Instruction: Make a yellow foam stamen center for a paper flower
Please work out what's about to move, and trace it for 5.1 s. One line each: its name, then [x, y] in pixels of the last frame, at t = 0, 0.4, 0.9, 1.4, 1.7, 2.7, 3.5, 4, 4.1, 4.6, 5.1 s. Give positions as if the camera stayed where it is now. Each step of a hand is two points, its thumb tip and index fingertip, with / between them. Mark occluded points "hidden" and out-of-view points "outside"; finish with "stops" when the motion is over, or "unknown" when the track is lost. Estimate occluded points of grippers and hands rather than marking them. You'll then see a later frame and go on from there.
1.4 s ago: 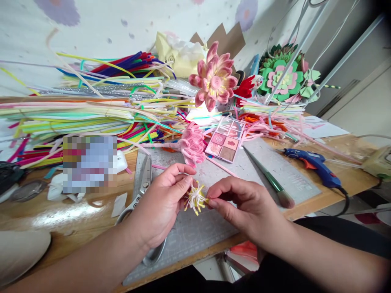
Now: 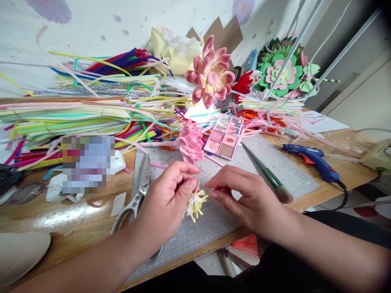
bunch of yellow-tipped white stamens: [195, 204] [197, 203] [196, 207] [201, 211] [199, 204] [203, 209] [208, 206] [209, 207] [209, 206] [206, 189] [202, 190]
left hand: [196, 178]/[199, 174] [196, 179]/[199, 175] [199, 180]/[201, 178] [206, 192]/[202, 183] [201, 185]/[199, 178] [207, 190]/[205, 182] [207, 186]/[210, 185] [211, 202]/[208, 209] [210, 204]/[208, 210] [202, 181]/[204, 190] [198, 177]/[198, 184]
right hand: [214, 194]/[207, 193] [223, 177]/[217, 180] [213, 199]/[205, 202] [220, 199]/[210, 204] [220, 188]/[214, 188] [218, 193]/[221, 196] [217, 198]/[222, 197] [214, 200]/[217, 202] [219, 190]/[223, 193] [211, 215]/[213, 171] [191, 210]/[195, 172]

